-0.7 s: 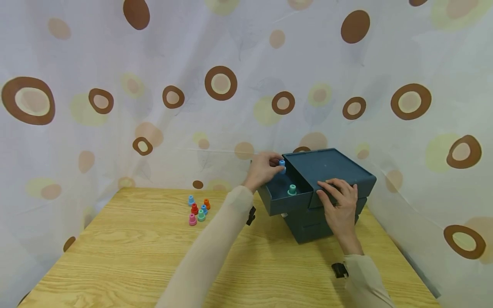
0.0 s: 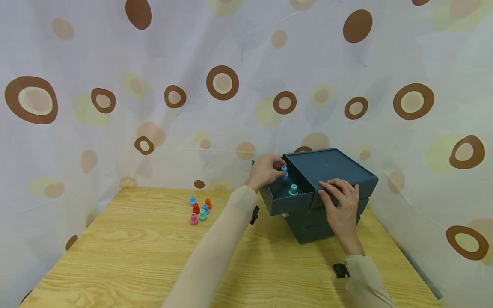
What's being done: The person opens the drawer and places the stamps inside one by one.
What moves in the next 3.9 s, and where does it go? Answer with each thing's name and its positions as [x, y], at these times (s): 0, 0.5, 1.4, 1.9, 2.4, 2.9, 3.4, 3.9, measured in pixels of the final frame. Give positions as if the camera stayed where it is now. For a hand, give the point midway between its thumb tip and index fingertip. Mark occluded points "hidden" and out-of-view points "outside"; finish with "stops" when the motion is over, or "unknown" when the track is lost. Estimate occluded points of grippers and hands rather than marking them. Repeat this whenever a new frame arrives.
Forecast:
left hand: [290, 169] [290, 172] [290, 167] [279, 162] [266, 166] [253, 175] [239, 181] [232, 189]

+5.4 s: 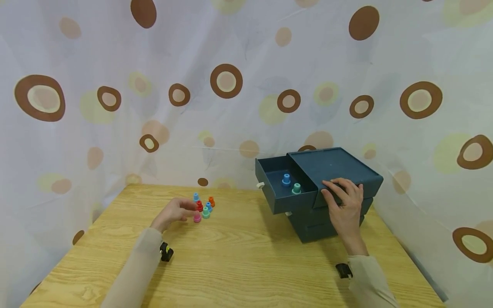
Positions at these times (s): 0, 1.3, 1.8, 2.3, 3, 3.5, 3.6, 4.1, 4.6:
pink stamp: [197, 217] [198, 216] [197, 215] [197, 208] [199, 196] [204, 189] [206, 187] [215, 184] [223, 177]
left hand: [207, 208] [208, 213] [207, 212] [207, 206] [210, 193] [215, 187] [216, 185] [225, 180] [232, 173]

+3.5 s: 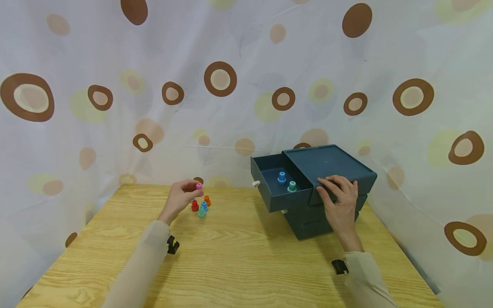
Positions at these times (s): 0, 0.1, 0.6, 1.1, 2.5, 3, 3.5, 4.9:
pink stamp: [200, 188] [201, 187] [210, 183] [218, 176] [231, 165] [236, 161] [247, 158] [273, 155]
left hand: [211, 186] [212, 185] [220, 179] [228, 172] [240, 162] [245, 157] [255, 154] [280, 149]

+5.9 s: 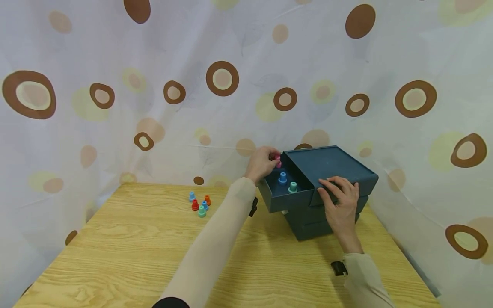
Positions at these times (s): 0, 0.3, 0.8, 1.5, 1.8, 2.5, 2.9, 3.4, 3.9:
pink stamp: [277, 161] [278, 166] [278, 167] [280, 171] stops
left hand: [285, 158] [284, 161] [285, 162] [286, 157] [277, 157] [265, 167] [266, 177] [269, 181] [270, 181]

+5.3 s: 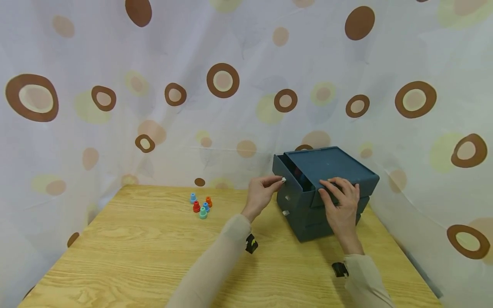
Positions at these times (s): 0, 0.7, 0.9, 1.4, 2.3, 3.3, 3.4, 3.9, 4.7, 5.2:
left hand: [287, 179] [296, 178] [298, 178] [297, 179] [292, 187] [293, 194] [291, 195] [287, 196] [277, 198] [271, 199]

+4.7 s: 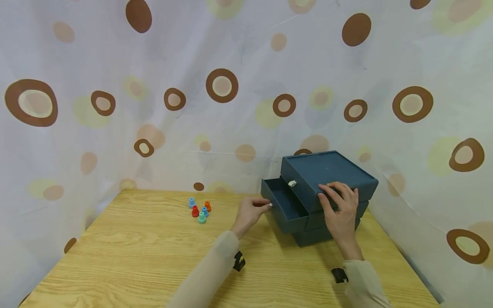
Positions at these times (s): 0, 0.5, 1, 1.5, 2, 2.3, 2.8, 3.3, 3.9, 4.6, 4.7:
left hand: [276, 202] [270, 203] [265, 204] [263, 205] [258, 203] [252, 201] [237, 201] [218, 198] [212, 207] [212, 214] [213, 215]

